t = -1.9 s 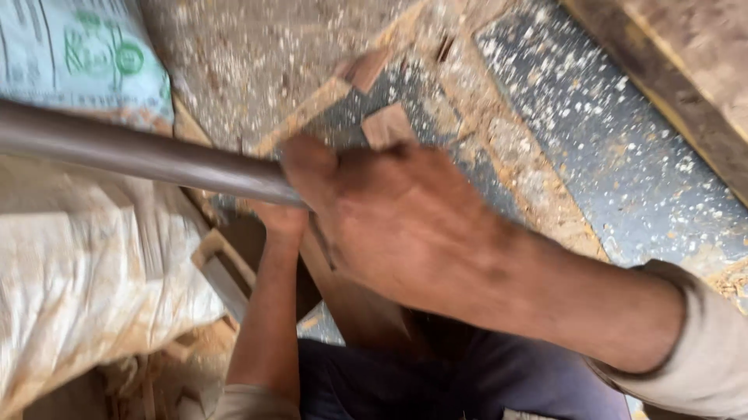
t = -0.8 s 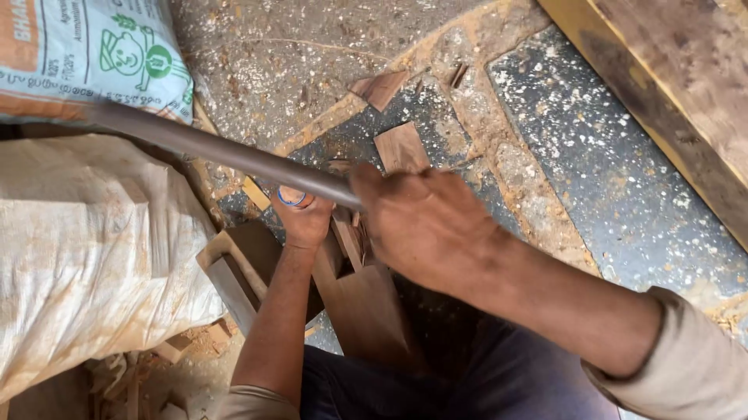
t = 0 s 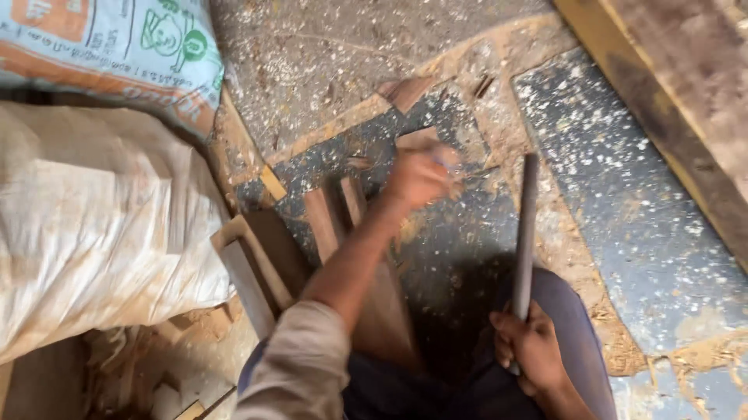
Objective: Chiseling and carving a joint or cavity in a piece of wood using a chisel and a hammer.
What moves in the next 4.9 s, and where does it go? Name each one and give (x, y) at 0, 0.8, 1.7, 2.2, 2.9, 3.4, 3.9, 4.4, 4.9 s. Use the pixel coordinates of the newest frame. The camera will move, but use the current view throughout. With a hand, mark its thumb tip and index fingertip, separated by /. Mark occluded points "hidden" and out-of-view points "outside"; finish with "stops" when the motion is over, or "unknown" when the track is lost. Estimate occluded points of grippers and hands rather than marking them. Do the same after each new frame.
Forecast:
dark metal striking rod: (525, 259) (256, 195) (306, 185) (322, 205) (315, 183) (357, 186) (370, 140) (511, 248) (418, 190)
chisel with orange and blue handle: (435, 167) hidden (309, 212) (309, 217) (310, 198) (326, 192) (337, 184) (422, 198) (309, 227)
left hand: (441, 166)/(435, 162) (301, 198)/(323, 193) (346, 195)/(335, 187) (324, 189)/(322, 193) (342, 187)/(337, 184) (354, 174)/(348, 171) (356, 172)/(350, 170) (437, 197)/(430, 188) (347, 203)/(331, 207)
right hand: (490, 308)/(504, 308) (423, 251)/(424, 250) (421, 233)/(408, 201) (434, 231)/(419, 210) (431, 228)/(419, 217) (460, 220)/(447, 200) (436, 175)/(436, 148) (511, 324)/(525, 329) (468, 291)/(481, 295)

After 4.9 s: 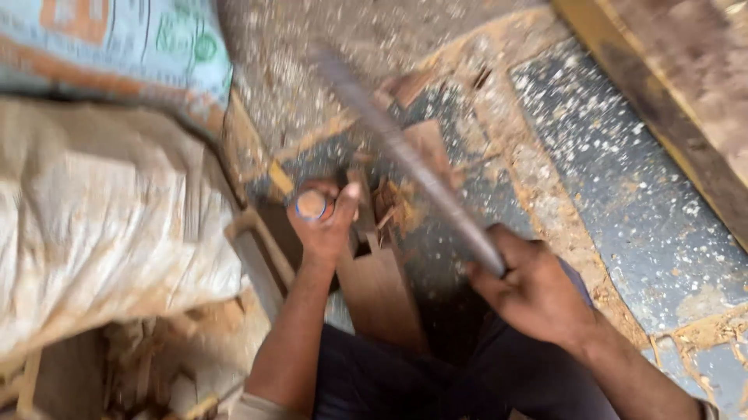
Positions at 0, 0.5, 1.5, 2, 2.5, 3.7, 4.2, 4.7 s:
dark metal striking rod: (421, 173) (322, 195) (265, 139) (418, 36) (434, 156) (397, 153) (550, 178) (532, 203)
chisel with orange and blue handle: (316, 212) (323, 216) (323, 201) (343, 169) (350, 173) (355, 171) (287, 145) (348, 242)
left hand: (352, 189)/(337, 193) (357, 198)/(346, 188) (355, 181)/(351, 180) (357, 157)/(352, 158) (362, 154)/(360, 149) (373, 160)/(369, 149) (312, 136)/(302, 139) (371, 215)/(364, 226)
right hand: (471, 268)/(483, 272) (446, 218)/(430, 200) (419, 188)/(417, 185) (432, 96)/(434, 80) (501, 223)/(501, 211) (480, 184)/(479, 184) (568, 236)/(587, 226) (526, 231)/(537, 210)

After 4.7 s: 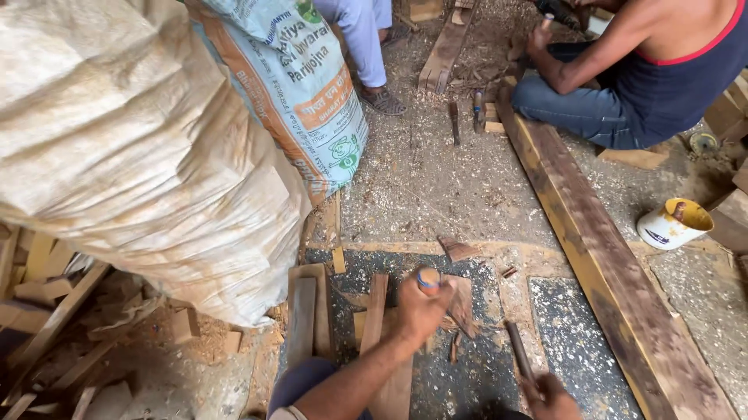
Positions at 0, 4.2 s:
chisel with orange and blue handle: (425, 292) (480, 347)
wooden plank with slotted end: (389, 379) (411, 380)
right hand: (514, 382)/(525, 374) outside/(430, 399)

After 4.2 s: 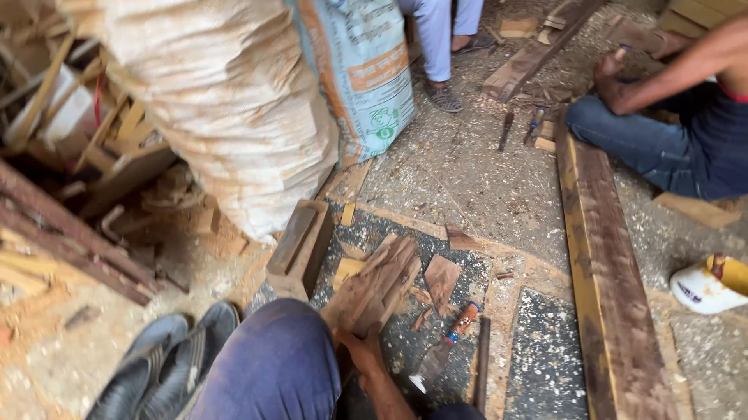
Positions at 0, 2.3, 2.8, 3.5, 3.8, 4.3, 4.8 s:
dark metal striking rod: (483, 367) (483, 367) (483, 367) (483, 367) (494, 374) (511, 383) (521, 388)
chisel with orange and blue handle: (449, 341) (449, 341) (482, 330) (506, 326) (444, 248) (382, 200) (380, 209)
wooden plank with slotted end: (365, 297) (355, 268) stops
right hand: (335, 330)/(377, 324) (371, 277)/(381, 282) (433, 296)/(455, 303) (457, 272)/(470, 271) (400, 197)/(405, 193) (485, 344)/(507, 347) (488, 361)/(504, 373)

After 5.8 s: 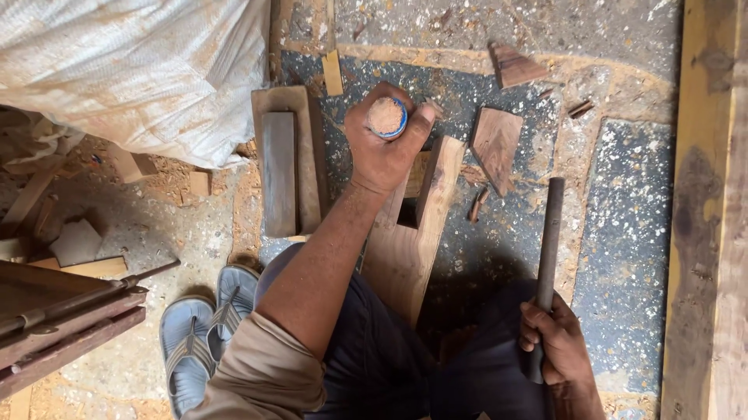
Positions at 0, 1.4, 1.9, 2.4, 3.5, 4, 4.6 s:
dark metal striking rod: (547, 275) (412, 53) (518, 19) (490, 5) (507, 116) (482, 96) (462, 61)
chisel with orange and blue handle: (387, 125) (401, 139) (408, 144) (409, 139) (377, 122) (382, 114) (404, 112)
left hand: (425, 110)/(408, 119) (440, 124)/(430, 125) (449, 133)/(438, 133) (454, 146)/(442, 136) (423, 103)/(409, 112) (428, 97)/(413, 105) (445, 107)/(437, 92)
right hand: (525, 307)/(531, 305) (489, 169)/(481, 99) (508, 172)/(503, 94) (480, 186)/(479, 114) (502, 240)/(542, 183) (488, 237)/(525, 175) (490, 187)/(495, 125)

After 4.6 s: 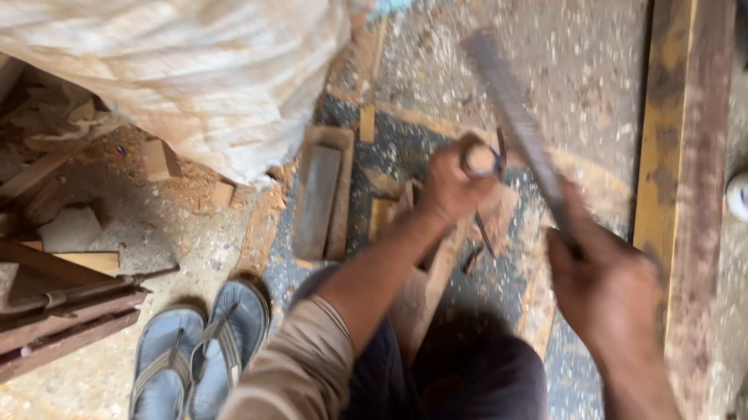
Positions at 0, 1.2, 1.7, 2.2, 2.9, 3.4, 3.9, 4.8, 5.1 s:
dark metal striking rod: (524, 138) (622, 171) (622, 227) (601, 220) (548, 135) (543, 144) (577, 145) (657, 215) (539, 149)
chisel with orange and blue handle: (471, 167) (430, 137) (490, 174) (477, 160) (471, 161) (473, 163) (470, 164) (472, 153) (470, 164)
left hand: (501, 169)/(497, 156) (468, 123)/(459, 126) (540, 165)/(519, 152) (529, 144)/(513, 139) (528, 136)/(507, 137) (525, 141)/(511, 134) (521, 141)/(508, 140) (523, 144)/(508, 140) (517, 140)/(504, 141)
right hand: (557, 237)/(572, 190) (567, 266)/(630, 212) (568, 264)/(623, 210) (559, 243)/(623, 177) (579, 229)/(596, 169) (571, 227)/(578, 177) (610, 246)/(611, 228) (561, 230)/(587, 188) (557, 231)/(566, 184)

